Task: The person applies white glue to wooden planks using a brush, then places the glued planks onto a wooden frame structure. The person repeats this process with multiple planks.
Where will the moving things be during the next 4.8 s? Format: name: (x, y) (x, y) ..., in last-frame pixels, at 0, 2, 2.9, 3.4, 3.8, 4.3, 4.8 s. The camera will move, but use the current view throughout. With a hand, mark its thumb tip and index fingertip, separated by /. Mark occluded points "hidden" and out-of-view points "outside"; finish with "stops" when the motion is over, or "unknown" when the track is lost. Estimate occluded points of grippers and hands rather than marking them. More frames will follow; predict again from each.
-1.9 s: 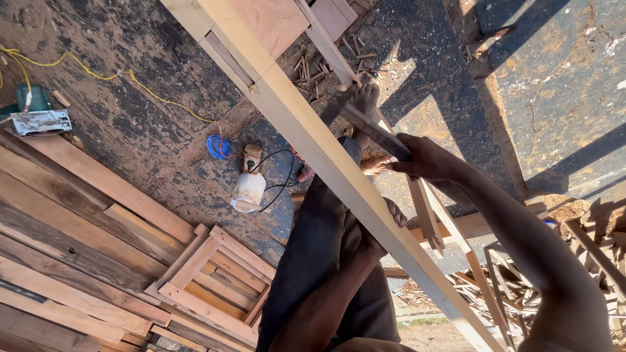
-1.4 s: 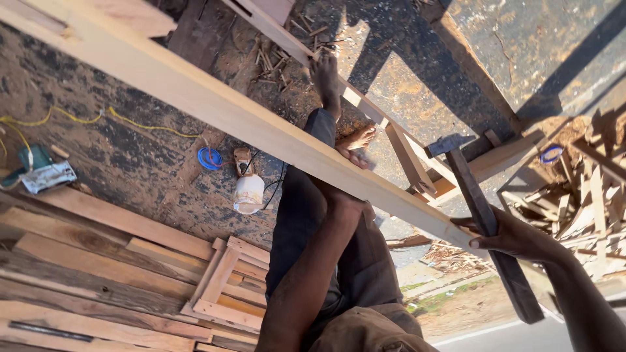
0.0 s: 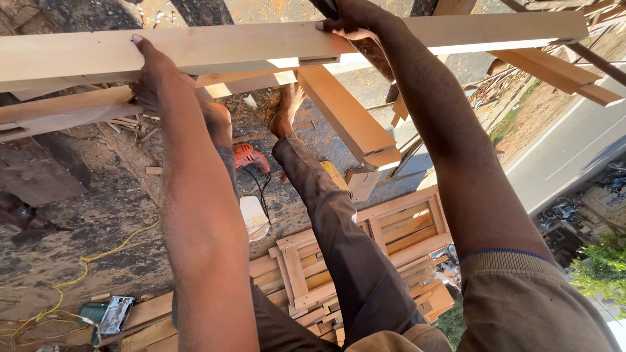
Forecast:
long mortised wooden beam: (318, 46) (267, 19) stops
dark-handled hammer: (347, 27) (259, 28) outside outside outside outside outside
left hand: (129, 36)/(148, 72) outside outside outside outside outside outside
right hand: (315, 27)/outside (274, 52)/(274, 25) (45, 80)/(30, 27) outside outside outside outside

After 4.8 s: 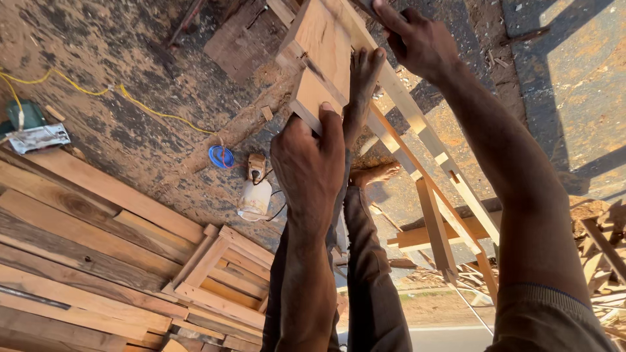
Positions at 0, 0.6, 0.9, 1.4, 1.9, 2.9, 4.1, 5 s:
dark-handled hammer: (372, 10) (386, 21) (383, 18) (380, 15) (361, 22) (382, 19) (364, 12) (439, 24)
short wide plank with tenons: (323, 54) (326, 56) (326, 57) (329, 63) (328, 68) (345, 84) (333, 79) (321, 115)
left hand: (333, 112)/(334, 141) (330, 115)/(329, 133) (334, 123)/(333, 147) (328, 121)/(325, 140) (332, 119)/(331, 133) (295, 133)/(337, 107) (236, 156)/(313, 158) outside/(255, 311)
right hand: (389, 39)/(381, 14) (395, 47)/(398, 27) (393, 23)/(393, 8) (401, 47)/(394, 21) (385, 52)/(382, 27) (387, 48)/(401, 25) (394, 38)/(380, 13) (428, 26)/(433, 10)

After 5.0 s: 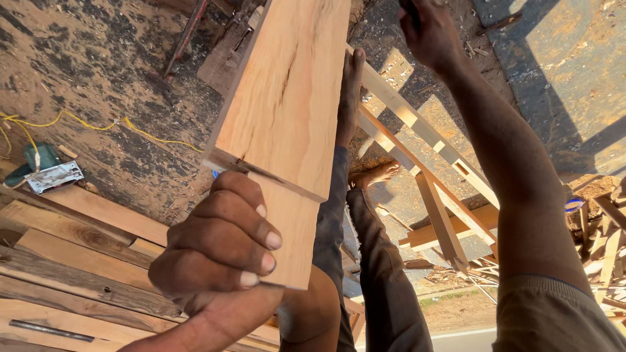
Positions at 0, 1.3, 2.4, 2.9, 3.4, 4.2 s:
short wide plank with tenons: (289, 93) (527, 340) (401, 297) (403, 278) (424, 284) outside
left hand: (140, 350)/(238, 278) outside (396, 318)/(376, 281) (394, 295)/(378, 261) (428, 323)/(389, 266) outside/(240, 350)
right hand: (398, 13)/outside (526, 308)/(501, 269) (427, 288)/(429, 272) (439, 303)/(424, 278) (417, 334)/(432, 305) (411, 298)/(412, 284)

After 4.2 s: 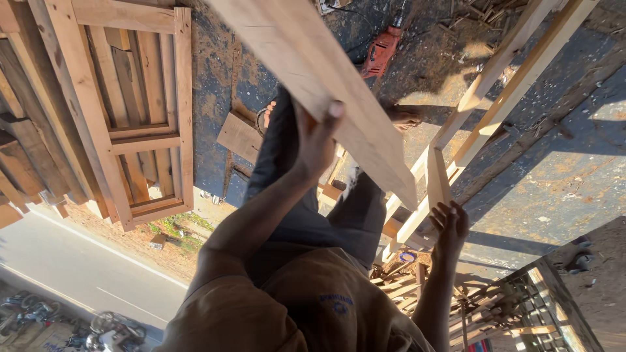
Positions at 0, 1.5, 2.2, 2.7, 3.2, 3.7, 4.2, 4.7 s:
short wide plank with tenons: (318, 83) (216, 61) (217, 60) (220, 62) stops
flat wooden glue stick: hidden (321, 24) outside hidden hidden hidden hidden hidden
left hand: (336, 107)/(310, 69) (230, 68)/(211, 69) (229, 62)/(211, 65) (231, 64)/(217, 67) (232, 68)/(219, 71) stops
right hand: (455, 209)/(452, 201) (314, 36)/(321, 37) (304, 13)/(306, 8) unknown

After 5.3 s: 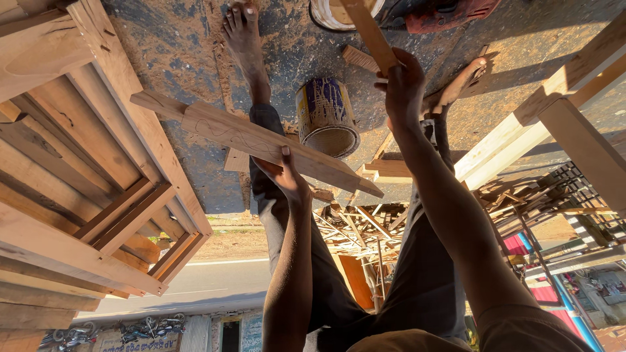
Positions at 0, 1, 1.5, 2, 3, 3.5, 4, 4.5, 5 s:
short wide plank with tenons: (259, 143) (264, 144) (254, 148) (238, 153) hidden hidden hidden hidden hidden
flat wooden glue stick: (370, 34) (354, 50) (379, 60) (418, 101) outside outside outside outside outside
left hand: (286, 151)/(252, 146) (288, 151)/(252, 148) (281, 153)/(244, 150) (250, 167)/(239, 136) unknown
right hand: (392, 64)/(390, 50) (377, 64)/(377, 68) (402, 75)/(404, 70) (444, 106)/(453, 108) outside outside outside outside outside

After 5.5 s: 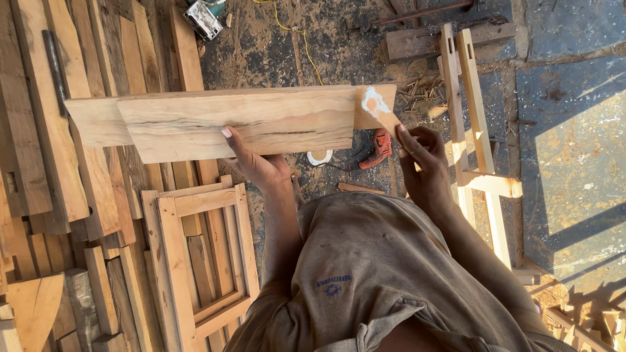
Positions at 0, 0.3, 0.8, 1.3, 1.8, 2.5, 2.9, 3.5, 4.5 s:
short wide plank with tenons: (235, 122) (231, 122) (239, 119) (232, 120) (241, 119) (240, 118) (238, 116) (317, 125) (323, 159)
flat wooden glue stick: (389, 121) (378, 141) (382, 143) (399, 118) (377, 137) (397, 123) (408, 164) (410, 152) (397, 159)
left hand: (229, 137)/(220, 126) (224, 134)/(219, 124) (226, 136)/(221, 126) (229, 136)/(218, 124) (230, 134)/(227, 123) (228, 135)/(221, 123) (222, 137)/(219, 122) (311, 151)/(285, 123) (319, 180)/(296, 144)
right hand: (399, 152)/(396, 130) (398, 164)/(391, 144) (404, 161)/(392, 145) (421, 131)/(409, 119) (406, 144)/(393, 136) (422, 140)/(410, 127) (439, 176)/(420, 170) (421, 178)/(411, 150) (422, 183)/(403, 157)

